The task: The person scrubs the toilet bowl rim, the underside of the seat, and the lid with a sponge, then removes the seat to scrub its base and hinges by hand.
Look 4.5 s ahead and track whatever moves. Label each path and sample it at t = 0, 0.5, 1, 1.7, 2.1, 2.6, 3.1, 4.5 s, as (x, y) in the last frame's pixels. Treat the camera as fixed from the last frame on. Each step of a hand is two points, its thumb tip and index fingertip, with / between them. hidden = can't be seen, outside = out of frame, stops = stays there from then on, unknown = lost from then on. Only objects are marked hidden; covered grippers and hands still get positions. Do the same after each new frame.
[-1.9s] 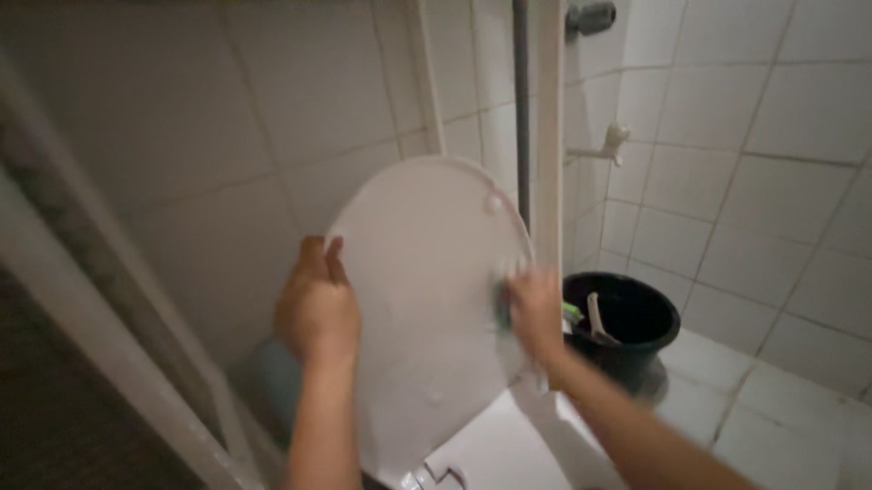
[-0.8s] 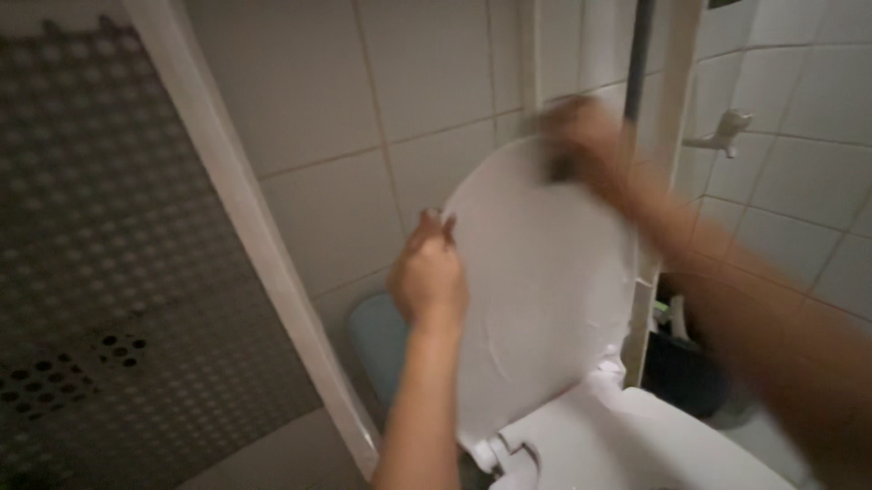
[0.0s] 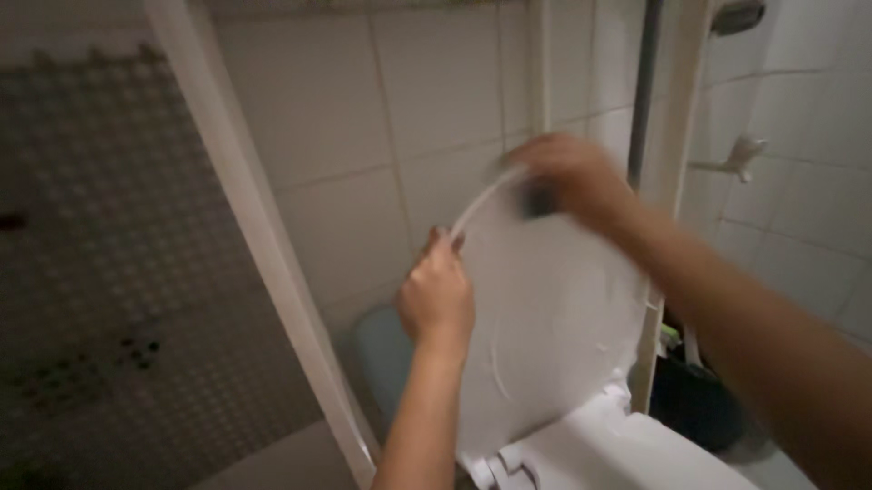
green soapy sponge: (535, 193) (627, 198) (543, 180) (620, 205) (564, 170) (611, 190) (613, 175) (615, 190)
white toilet lid: (545, 308) (551, 280) (536, 290) (548, 293) (539, 284) (534, 295) (539, 293) (536, 300)
right hand: (540, 169)/(516, 166) (644, 187)/(642, 177) (537, 166)/(527, 156) (623, 173)/(612, 164) (561, 151)/(560, 149) (594, 206)/(632, 168) (612, 167)/(604, 167) (609, 170)/(617, 176)

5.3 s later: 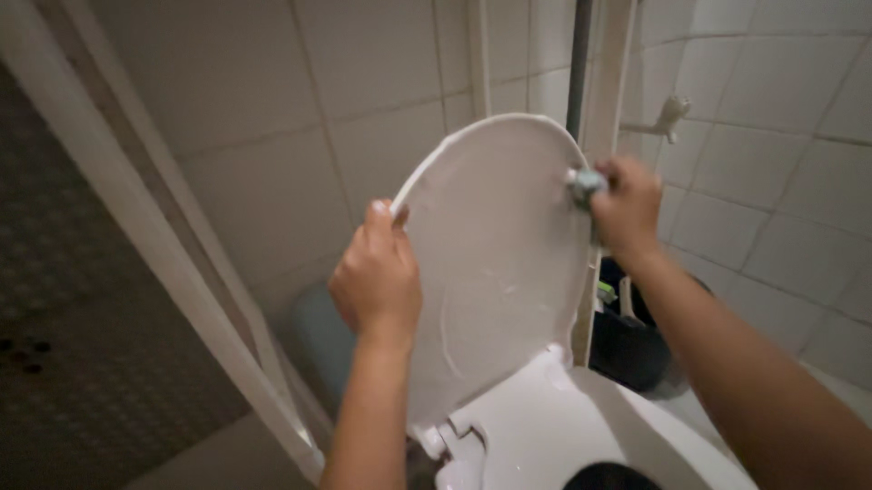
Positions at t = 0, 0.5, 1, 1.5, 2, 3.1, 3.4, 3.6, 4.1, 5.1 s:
green soapy sponge: (586, 186) (582, 179) (538, 137) (486, 130) (486, 131) (434, 153) (497, 108) hidden hidden (405, 270)
white toilet lid: (490, 261) (492, 263) (487, 260) (489, 262) (502, 262) (509, 251) (504, 253) (511, 255) (513, 264) (507, 250)
left hand: (395, 223)/(388, 209) (395, 222)/(386, 211) (398, 222)/(386, 211) (394, 221)/(385, 207) (393, 222)/(391, 208) (424, 262)/(413, 231) (424, 261)/(406, 229) (424, 257)/(403, 229) (421, 265)/(403, 234) (339, 271)/(404, 245)
right hand: (599, 185)/(598, 169) (594, 169)/(588, 158) (535, 126)/(541, 118) (495, 108)/(480, 120) (492, 124)/(475, 109) (437, 175)/(423, 182) (453, 126)/(456, 132) (463, 111)/(467, 108) (457, 141)/(464, 154) (427, 283)/(424, 259)

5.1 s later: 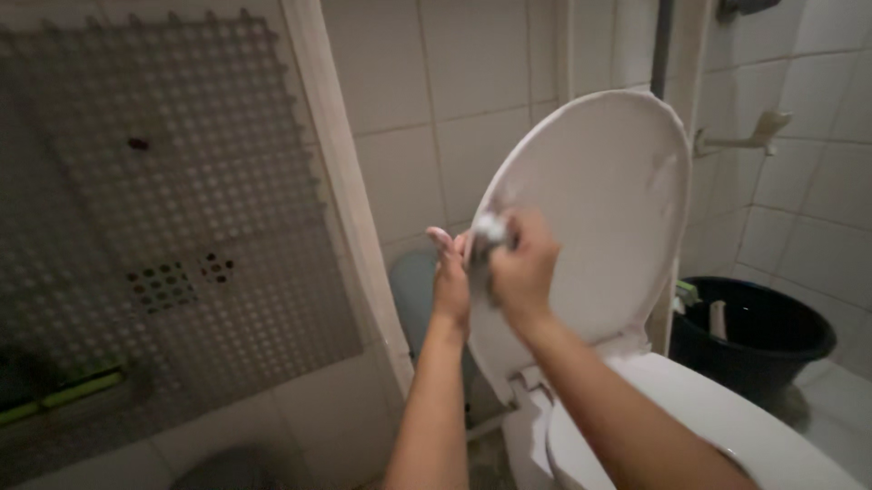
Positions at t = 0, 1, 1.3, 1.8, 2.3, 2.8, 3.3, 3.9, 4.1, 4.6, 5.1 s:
green soapy sponge: (488, 238) (490, 352) (482, 339) (498, 381) (495, 287) (513, 194) (586, 119) (506, 130) (607, 84) (633, 116) (614, 118)
white toilet lid: (583, 231) (578, 226) (574, 211) (565, 219) (570, 222) (573, 226) (565, 234) (576, 233) (577, 226) (576, 239) (575, 238)
left hand: (432, 234)/(486, 226) (484, 250)/(490, 232) (478, 246)/(479, 227) (467, 250)/(468, 231) (470, 252)/(470, 234) (471, 259)/(469, 236) (467, 259)/(464, 235) (473, 266)/(467, 241) (475, 260)/(474, 242) (526, 141)/(514, 148) (521, 138)/(507, 149)
right hand: (506, 251)/(505, 229) (500, 350)/(485, 338) (494, 339)/(485, 332) (504, 387)/(496, 382) (519, 287)/(504, 271) (541, 210)/(545, 192) (564, 157)/(572, 138) (516, 150)/(502, 132) (616, 117)/(609, 95) (629, 105)/(617, 97) (623, 98)/(606, 86)

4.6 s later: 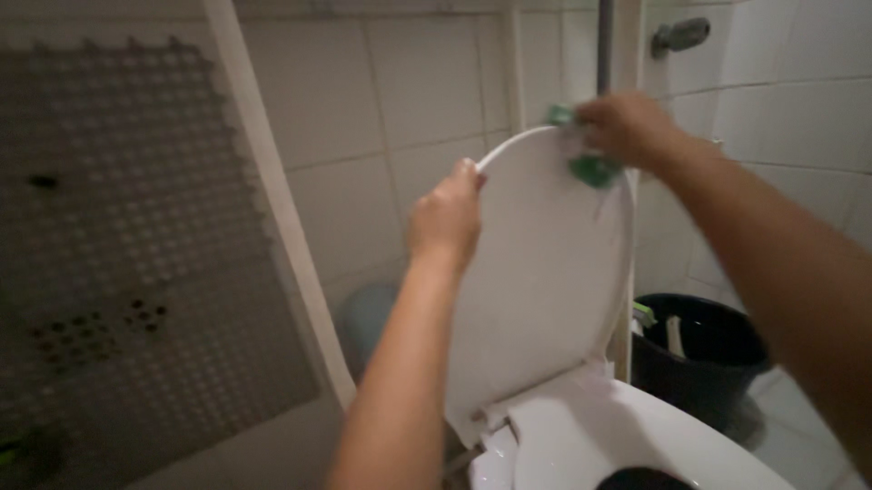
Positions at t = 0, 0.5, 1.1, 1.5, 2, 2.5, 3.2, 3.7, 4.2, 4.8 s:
green soapy sponge: (582, 150) (565, 151) (595, 164) (619, 297) (628, 277) (623, 325) (623, 201) (547, 329) (513, 234) (544, 168)
left hand: (480, 173)/(469, 180) (474, 170)/(462, 181) (486, 177)/(471, 175) (479, 173)/(463, 180) (482, 170)/(466, 172) (479, 169)/(467, 178) (468, 175)/(460, 180) (468, 173)/(463, 178) (456, 172)/(455, 176) (459, 178)/(451, 172)
right hand: (578, 139)/(566, 131) (571, 133)/(556, 121) (611, 153)/(601, 146) (629, 284)/(621, 269) (633, 287)/(636, 284) (637, 338)/(624, 330) (619, 225)/(617, 221) (559, 352)/(558, 349) (509, 283)/(507, 266) (523, 224)/(526, 210)

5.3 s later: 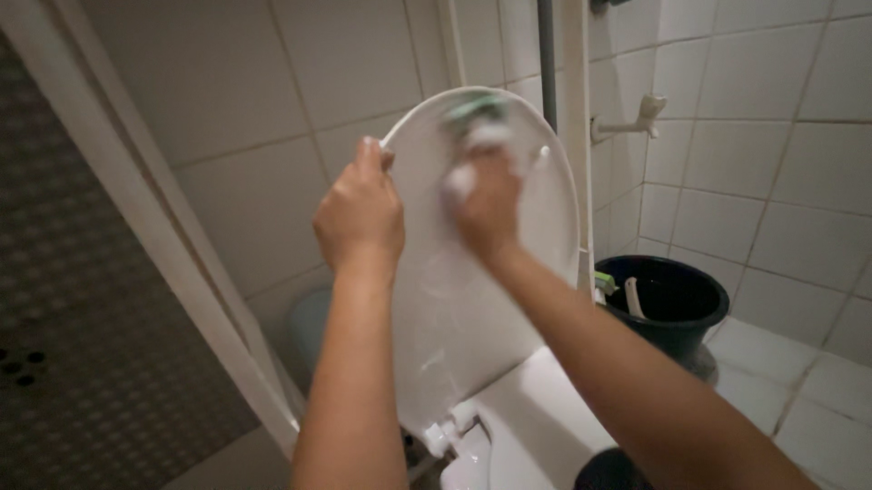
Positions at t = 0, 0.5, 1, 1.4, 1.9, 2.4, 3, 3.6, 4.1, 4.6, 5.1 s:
green soapy sponge: (478, 128) (457, 147) (420, 253) (382, 256) (363, 258) (462, 179) (431, 256) (464, 339) (453, 316) (460, 318) (461, 391)
white toilet lid: (480, 248) (483, 255) (470, 244) (456, 255) (458, 245) (464, 258) (465, 253) (465, 245) (458, 246) (459, 245) (462, 239)
left hand: (387, 162)/(384, 167) (387, 158)/(375, 154) (361, 211)/(358, 213) (350, 301)/(342, 303) (360, 324)/(351, 308) (363, 294)/(365, 303) (334, 275)/(360, 272) (365, 292)/(364, 265) (353, 292)/(352, 281) (358, 295)/(350, 281) (358, 285)/(360, 279)
right hand: (441, 198)/(444, 165) (437, 220)/(441, 193) (461, 295)/(444, 280) (411, 309)/(406, 301) (388, 298)/(370, 283) (458, 223)/(458, 184) (431, 300)/(420, 271) (489, 361)/(465, 355) (466, 351)/(447, 345) (477, 356)/(457, 334) (496, 427)/(470, 413)

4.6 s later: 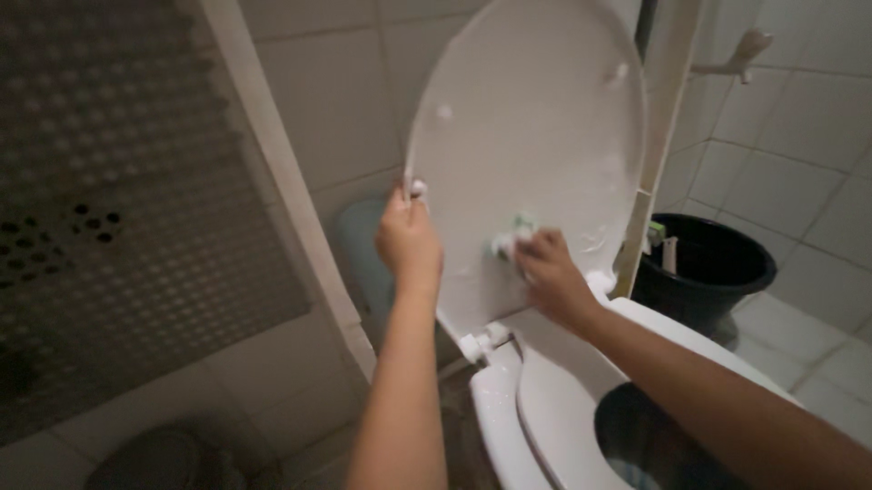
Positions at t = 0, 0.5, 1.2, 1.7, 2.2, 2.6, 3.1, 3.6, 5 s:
green soapy sponge: (515, 238) (503, 310) (579, 327) (583, 317) (587, 308) (572, 300) (598, 322) (602, 331) (646, 337)
white toilet lid: (523, 163) (528, 157) (518, 161) (519, 153) (499, 172) (497, 169) (491, 180) stops
white toilet seat: (647, 402) (647, 402) (647, 402) (647, 402) (647, 402) (647, 402) (647, 402) (659, 425) (680, 426)
left hand: (418, 199)/(409, 184) (420, 187)/(420, 183) (412, 196)/(407, 185) (414, 202)/(417, 200) (410, 252)/(394, 233) (428, 260)/(385, 241) (517, 316)/(504, 310) (515, 302)/(506, 314) (572, 294)/(564, 288)
right hand: (527, 278)/(511, 254) (534, 347)/(510, 330) (509, 344)/(514, 314) (515, 325)/(509, 299) (596, 353)/(583, 332) (580, 347)/(570, 326) (608, 353)/(594, 292) (585, 333)/(582, 295) (654, 358)/(612, 332)

